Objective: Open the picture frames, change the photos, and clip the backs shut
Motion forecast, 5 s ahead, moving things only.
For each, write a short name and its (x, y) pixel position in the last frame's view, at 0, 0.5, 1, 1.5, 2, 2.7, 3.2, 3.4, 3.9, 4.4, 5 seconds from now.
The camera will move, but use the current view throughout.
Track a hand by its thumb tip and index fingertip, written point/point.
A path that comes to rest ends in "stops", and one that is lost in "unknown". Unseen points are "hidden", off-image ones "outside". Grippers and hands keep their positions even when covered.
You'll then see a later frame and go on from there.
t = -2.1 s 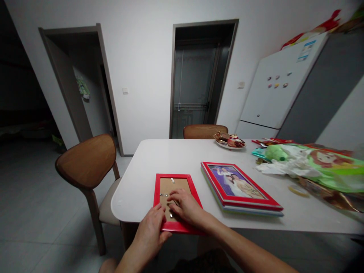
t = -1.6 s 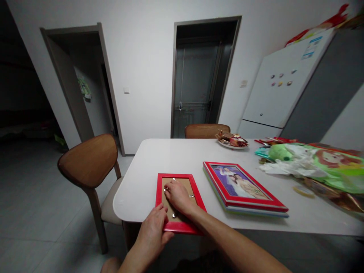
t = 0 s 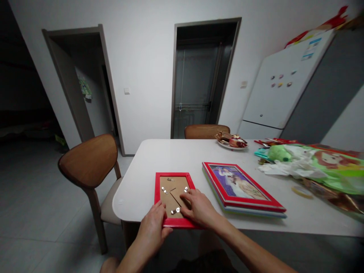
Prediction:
brown frame backing board: (177, 196) (166, 191) (136, 199) stops
photo of couple with red dress: hidden (184, 180) (184, 180) (179, 193) (164, 180) (158, 199) (159, 199) (158, 198) (165, 188) (183, 196) (181, 196)
left hand: (168, 230)/(170, 213) (158, 199)/(154, 187) (126, 200)/(124, 193) (164, 210)/(163, 193) (163, 194)/(162, 179) (144, 213)/(144, 202) (155, 218)/(158, 203) (160, 221)/(164, 200) (157, 190)/(156, 182) (168, 212)/(167, 196) (173, 218)/(173, 206)
right hand: (183, 207)/(181, 199) (177, 200)/(173, 189) (196, 199)/(194, 189) (197, 192)/(196, 176) (192, 189)/(193, 174) (199, 199)/(196, 190) (178, 198)/(176, 187) (170, 195)/(171, 181) (173, 189)/(170, 183) (194, 192)/(186, 183) (191, 189)/(187, 184)

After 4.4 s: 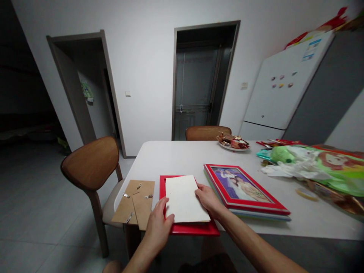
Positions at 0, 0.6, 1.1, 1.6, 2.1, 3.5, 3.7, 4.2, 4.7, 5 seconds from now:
brown frame backing board: (136, 202) (136, 202) (136, 202) (140, 199) (183, 201) stops
left hand: (170, 214)/(168, 198) (175, 221)/(175, 208) (151, 230)/(151, 206) (135, 217)/(132, 204) (176, 222)/(176, 209) (180, 235)/(177, 218) (180, 235)/(176, 214) (181, 237)/(178, 216) (180, 235)/(177, 211) (180, 233)/(178, 213)
right hand: (196, 194)/(187, 185) (192, 191)/(188, 186) (182, 196)/(180, 190) (148, 218)/(145, 201) (200, 218)/(192, 207) (191, 197)/(190, 198) (192, 197)/(190, 199) (196, 198)/(193, 199) (185, 225)/(182, 227) (185, 235)/(181, 227)

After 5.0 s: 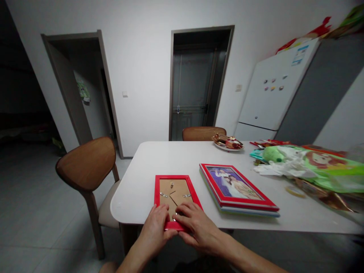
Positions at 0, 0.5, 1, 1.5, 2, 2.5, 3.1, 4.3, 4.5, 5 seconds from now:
red picture frame: (176, 202) (177, 202) (175, 202) (175, 203) (175, 203) (174, 203) (174, 203) (232, 174) (237, 179) (219, 178)
photo of couple with red dress: hidden hidden hidden hidden hidden hidden hidden (232, 172) (238, 177) (219, 176)
stack of frames with purple wedding photo: (234, 186) (234, 186) (234, 186) (234, 186) (234, 186) (234, 186) (234, 186) (234, 186) (234, 186) (221, 188)
left hand: (175, 231)/(173, 211) (175, 231)/(173, 209) (173, 235)/(171, 211) (173, 235)/(170, 210) (173, 235)/(171, 213) (173, 237)/(170, 213) (172, 237)/(170, 213) (228, 189)/(223, 184) (229, 197)/(223, 189) (205, 200)/(202, 187)
right hand: (180, 233)/(177, 225) (180, 230)/(175, 222) (165, 199)/(163, 200) (164, 202)/(161, 198) (164, 199)/(160, 199) (170, 184)/(170, 188) (168, 179)/(172, 181) (247, 174)/(240, 168) (250, 179)/(244, 173) (238, 186)/(230, 183)

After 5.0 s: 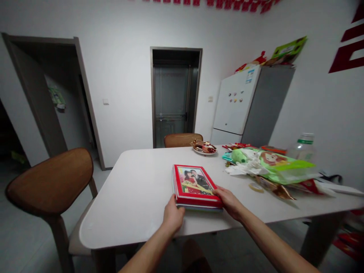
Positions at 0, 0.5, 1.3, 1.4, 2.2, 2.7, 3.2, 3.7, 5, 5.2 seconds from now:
red picture frame: (195, 184) (153, 171) (146, 171) (146, 171) (152, 172) (152, 187) (170, 234) (159, 225) stops
brown frame backing board: hidden hidden hidden hidden hidden hidden (169, 232) (159, 223) stops
photo of couple with red dress: (195, 181) (153, 170) (145, 171) (145, 171) (152, 170) (153, 186) hidden hidden hidden hidden
stack of frames with purple wedding photo: (196, 193) (153, 179) hidden hidden (151, 173) stops
left hand: (182, 208)/(180, 195) (142, 184)/(140, 182) (149, 178)/(136, 156) (149, 178)/(137, 158) (137, 183)/(145, 201) (148, 195)/(147, 192) outside/(182, 240) (170, 265)/(179, 235) (138, 229)/(140, 210) (138, 229)/(140, 210)
right hand: (211, 189)/(205, 188) (166, 173)/(167, 171) (148, 183)/(153, 156) (149, 182)/(153, 158) (153, 178)/(155, 184) (152, 204)/(151, 191) (184, 201)/(175, 197) (175, 210)/(170, 199) (152, 202)/(150, 197) (144, 215)/(144, 210)

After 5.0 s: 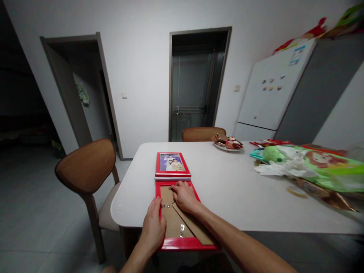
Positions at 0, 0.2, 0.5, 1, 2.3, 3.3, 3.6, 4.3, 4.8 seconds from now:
red picture frame: (181, 213) (180, 214) (180, 214) (181, 213) (183, 213) (188, 209) (191, 212) stops
brown frame backing board: (180, 211) (180, 212) (180, 211) (181, 211) (140, 208) (136, 209) stops
photo of couple with red dress: hidden hidden hidden hidden (183, 211) (169, 189) (157, 207) (160, 210) (160, 210)
left hand: (161, 215)/(162, 198) (161, 216)/(162, 198) (160, 216)/(161, 198) (160, 217)/(161, 199) (128, 201)/(125, 205) (168, 216)/(170, 194) (146, 216)/(142, 204) (148, 223)/(148, 211) (154, 237)/(160, 215)
right hand: (174, 193)/(171, 188) (166, 204)/(166, 200) (165, 202)/(165, 202) (180, 230)/(176, 229) (200, 204)/(196, 192) (197, 196)/(198, 180) (204, 200)/(201, 188) (204, 202)/(200, 193) (203, 200)/(201, 194)

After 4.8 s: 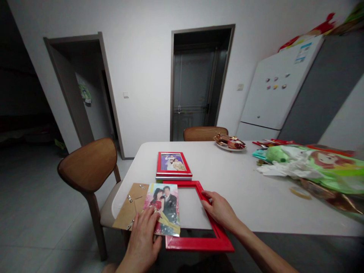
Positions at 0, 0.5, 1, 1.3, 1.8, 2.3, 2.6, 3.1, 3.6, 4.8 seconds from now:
brown frame backing board: (136, 206) (136, 206) (136, 206) (136, 206) (136, 206) (140, 205) (145, 204) (190, 212) (188, 210) (188, 209)
photo of couple with red dress: (161, 209) (152, 188) (195, 205) (191, 209) (190, 211) (190, 210) (190, 210) hidden hidden hidden
left hand: (155, 235)/(160, 214) (146, 198)/(148, 189) (173, 219)/(167, 199) (182, 243)/(179, 213) (182, 250)/(178, 217) (127, 227)/(130, 210) (140, 224)/(140, 207) (196, 248)/(187, 216) (181, 233)/(181, 219) (186, 252)/(182, 222)
right hand: (204, 199)/(202, 193) (189, 199)/(184, 193) (204, 192)/(196, 186) (199, 194)/(190, 189) (196, 196)/(197, 192) (140, 235)/(144, 212) (162, 225)/(154, 201) (219, 234)/(202, 214) (206, 230)/(195, 219) (202, 216)/(195, 207)

